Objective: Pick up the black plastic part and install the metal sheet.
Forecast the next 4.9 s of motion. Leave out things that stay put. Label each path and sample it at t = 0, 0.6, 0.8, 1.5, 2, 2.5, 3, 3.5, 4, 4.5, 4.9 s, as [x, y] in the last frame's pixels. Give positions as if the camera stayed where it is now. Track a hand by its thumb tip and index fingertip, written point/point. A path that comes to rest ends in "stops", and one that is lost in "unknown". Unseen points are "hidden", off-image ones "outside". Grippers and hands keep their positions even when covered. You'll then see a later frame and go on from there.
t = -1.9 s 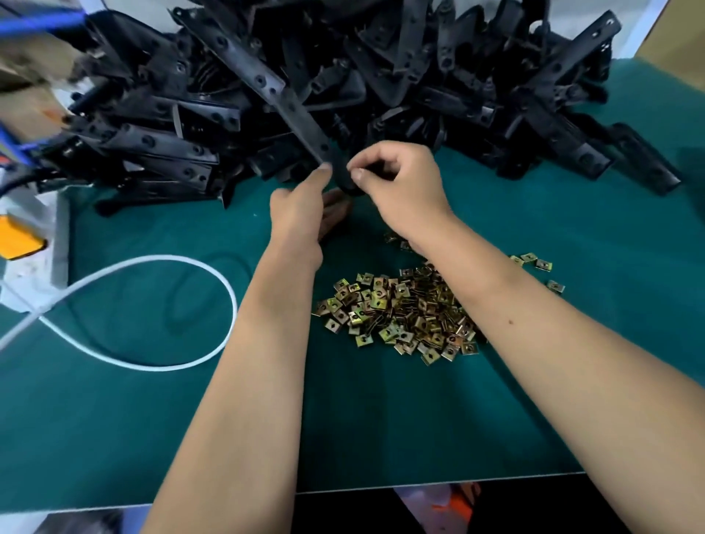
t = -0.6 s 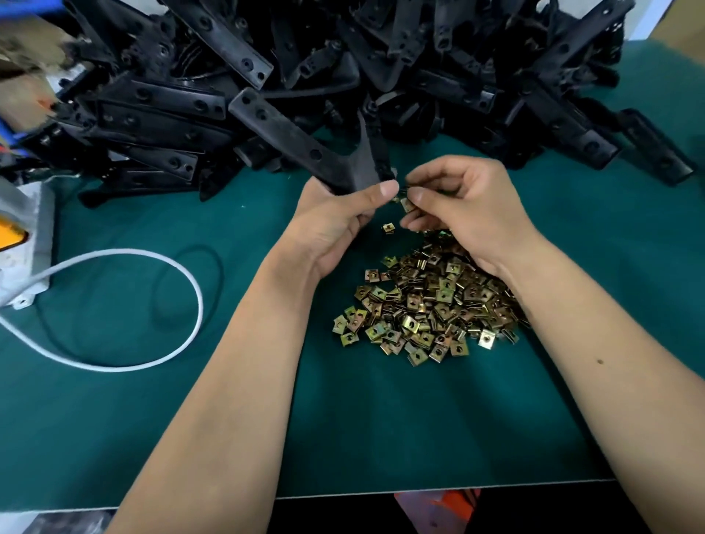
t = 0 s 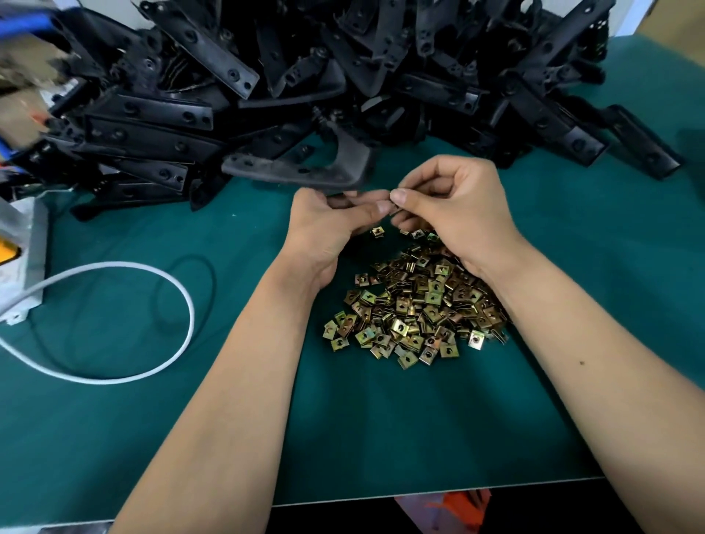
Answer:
black V-shaped plastic bracket: [319, 173] [283, 187] [283, 186] [346, 170] [348, 172] [342, 164] [299, 168] [296, 168] [329, 168] [350, 177] [351, 177]
brass metal clip: [395, 208] [404, 187] [402, 186] [398, 179] [388, 185] [386, 177] [338, 164] [336, 167] [369, 188] [385, 200] [386, 202]
brass metal clip: hidden hidden hidden hidden hidden hidden hidden hidden [396, 179] [405, 163] [408, 166]
left hand: [387, 215]/[370, 197] [339, 154]/[350, 184] [319, 173]/[337, 179] [371, 197]/[373, 178] [379, 192]/[378, 184] [375, 184]/[375, 177] [345, 178]/[337, 175] [348, 182]/[334, 176] [376, 205]/[356, 190] [387, 212]/[379, 197] [388, 215]/[380, 197]
right hand: [393, 196]/[401, 192] [414, 182]/[405, 180] [411, 193]/[403, 179] [404, 186]/[408, 176] [394, 189]/[402, 171] [403, 176]/[402, 157] [377, 239]/[374, 225] [377, 221]/[361, 217] [398, 178]/[394, 182] [410, 170]/[415, 154] [411, 174]/[416, 157]

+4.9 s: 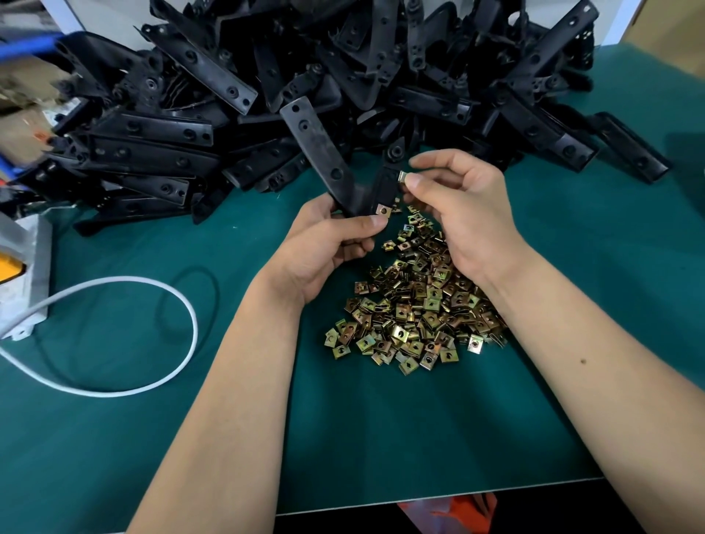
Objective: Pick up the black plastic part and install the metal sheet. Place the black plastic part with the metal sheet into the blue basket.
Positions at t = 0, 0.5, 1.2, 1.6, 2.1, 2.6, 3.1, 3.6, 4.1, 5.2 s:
black V-shaped plastic bracket: [348, 188] [354, 194] [333, 186] [339, 184] [349, 188] [307, 180] [339, 187] [347, 192] [352, 190] [369, 183]
brass metal clip: [383, 211] [388, 223] [375, 199] [381, 203] hidden hidden hidden hidden [390, 215] hidden
brass metal clip: [403, 176] [394, 185] [372, 162] [381, 165] [392, 180] [413, 171] [396, 180] [390, 187] [398, 178] hidden
left hand: [385, 224]/[377, 206] [389, 237]/[383, 225] [376, 211]/[371, 201] [373, 201]/[374, 202] [390, 215]/[380, 209] [348, 197]/[342, 199] [384, 215]/[377, 211] [391, 224]/[386, 222] [381, 200]/[390, 210] [399, 218]/[387, 201]
right hand: [407, 183]/[410, 167] [396, 191]/[401, 171] [383, 198]/[379, 199] [386, 203]/[387, 206] [397, 173]/[392, 185] [415, 183]/[410, 180] [396, 192]/[400, 180] [394, 191]/[403, 181] [400, 183]/[403, 161] [405, 178]/[402, 194]

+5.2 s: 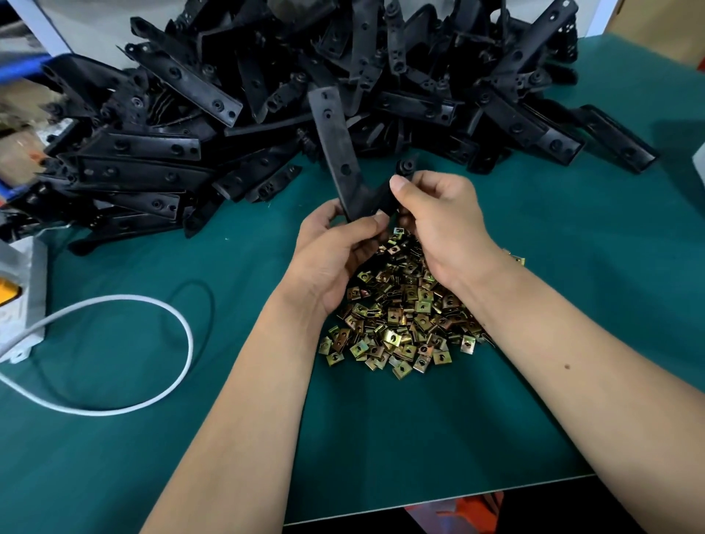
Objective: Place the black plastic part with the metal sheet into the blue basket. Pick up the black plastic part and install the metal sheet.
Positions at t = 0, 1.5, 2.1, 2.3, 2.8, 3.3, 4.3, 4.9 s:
black V-shaped plastic bracket: [356, 189] outside hidden hidden hidden hidden hidden hidden
left hand: [387, 222]/[374, 206] outside outside outside [301, 201]/[297, 191] [218, 207]/[210, 211] [321, 191]/[306, 198] [246, 201]/[225, 193]
right hand: [391, 182]/[389, 198] outside outside outside [341, 224]/[325, 186] [258, 222]/[257, 193] [305, 180]/[311, 186] [363, 219]/[377, 212]

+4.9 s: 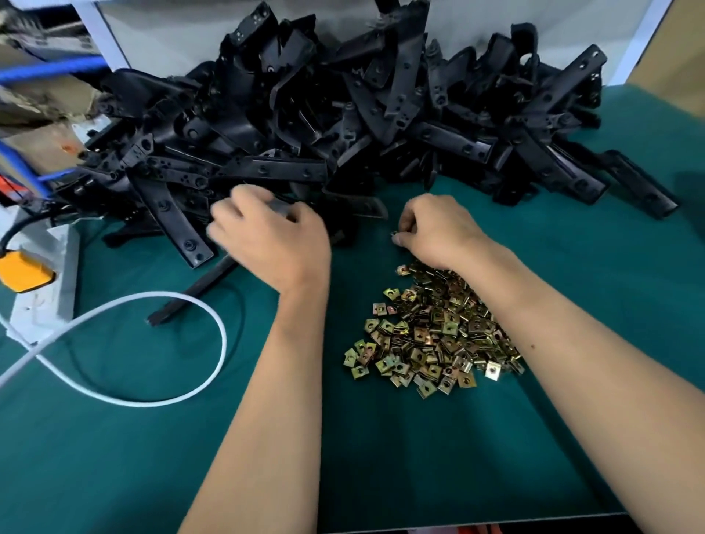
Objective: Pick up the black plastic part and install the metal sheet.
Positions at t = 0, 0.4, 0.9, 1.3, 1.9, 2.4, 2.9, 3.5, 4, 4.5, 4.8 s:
black V-shaped plastic bracket: [224, 268] [197, 279] [196, 277] [232, 266] [261, 218] [374, 207] [387, 229] [395, 226] stops
brass metal clip: hidden hidden hidden hidden hidden hidden hidden [430, 219] [432, 216] [427, 229] [425, 234]
left hand: [285, 211]/[266, 202] [268, 253]/[238, 228] [279, 257]/[235, 236] [279, 264]/[212, 253] [268, 183]/[243, 187] [406, 175]/[366, 166] [426, 222]/[384, 201] [439, 248]/[392, 187] [438, 246]/[391, 184] [438, 248]/[392, 177] [438, 249]/[392, 175]
right hand: [391, 238]/[404, 233] [351, 251]/[357, 251] [307, 267]/[311, 264] [299, 256]/[295, 243] [316, 263]/[321, 271] [372, 264]/[378, 270] [430, 223]/[435, 222] [437, 225]/[424, 207] [438, 218]/[430, 215] [434, 226]/[428, 219] [428, 233]/[425, 225]

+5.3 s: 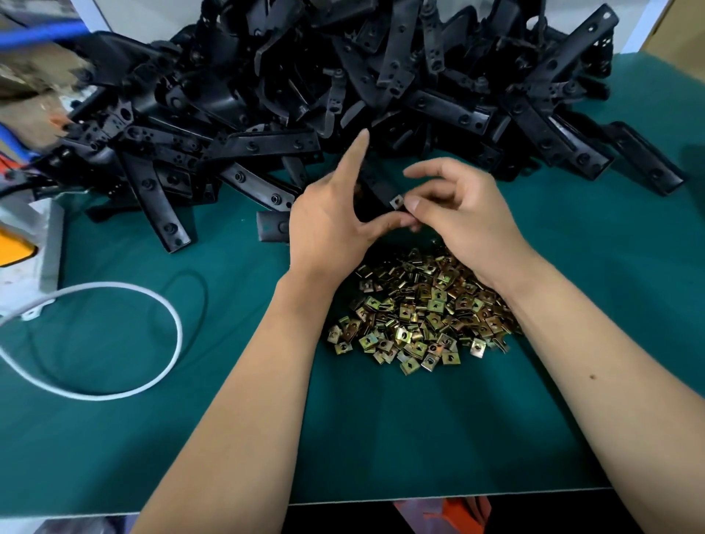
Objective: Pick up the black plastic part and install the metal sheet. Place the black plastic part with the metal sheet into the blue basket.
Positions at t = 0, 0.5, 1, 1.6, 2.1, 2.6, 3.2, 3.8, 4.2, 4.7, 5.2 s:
black V-shaped plastic bracket: [369, 193] [259, 160] [290, 153] [375, 205] [376, 202] [388, 208] [392, 211] [372, 198] [416, 193] outside outside
brass metal clip: [397, 201] [283, 163] [320, 154] [402, 212] [403, 214] [421, 222] [413, 212] [405, 203] [453, 197] outside hidden
brass metal clip: hidden hidden [371, 266] [424, 190] [418, 195] [413, 189] [410, 194] [374, 186] [417, 182] outside hidden
left hand: [410, 212]/[358, 127] [295, 163]/[231, 125] [334, 150]/[252, 95] [414, 220]/[370, 149] [412, 214]/[371, 143] [428, 225]/[393, 136] [438, 228]/[403, 133] [396, 196]/[379, 177] [449, 188]/[413, 177] outside outside
right hand: [409, 199]/[406, 175] [310, 271]/[288, 241] [374, 269]/[375, 264] [428, 194]/[424, 186] [428, 194]/[415, 192] [421, 180]/[415, 197] [424, 185]/[408, 197] [404, 215]/[400, 189] [440, 210]/[450, 194] outside outside

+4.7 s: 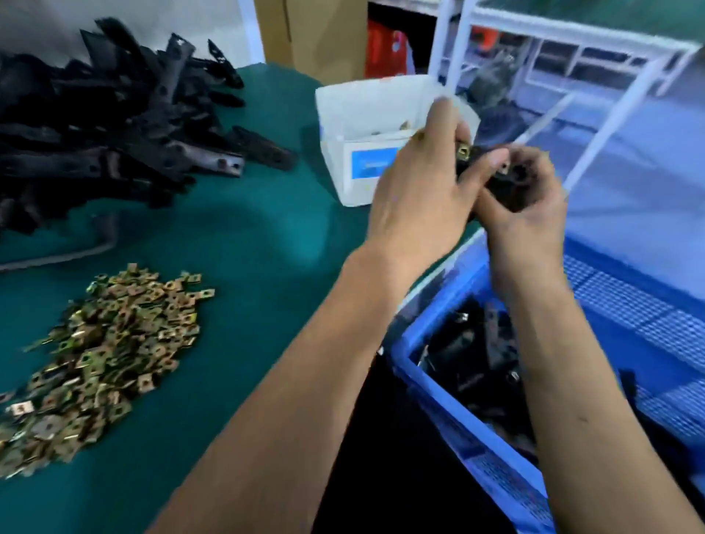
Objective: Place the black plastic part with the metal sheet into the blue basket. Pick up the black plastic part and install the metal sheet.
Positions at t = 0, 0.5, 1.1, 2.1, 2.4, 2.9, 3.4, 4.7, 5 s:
black V-shaped plastic bracket: [474, 171] [534, 334] hidden hidden hidden hidden hidden hidden hidden
black V-shaped plastic bracket: [77, 251] [77, 251] [77, 251] [1, 274] outside outside outside outside outside
left hand: [497, 151]/[459, 144] [562, 326]/[540, 352] [413, 167]/[414, 174] outside outside/[0, 282] outside outside [27, 297]/outside [22, 295]/outside
right hand: [466, 181]/[488, 164] [537, 325]/[541, 328] [405, 180]/[405, 192] [86, 257]/[96, 226] [57, 260]/[56, 241] outside outside [22, 276]/outside [17, 274]/outside

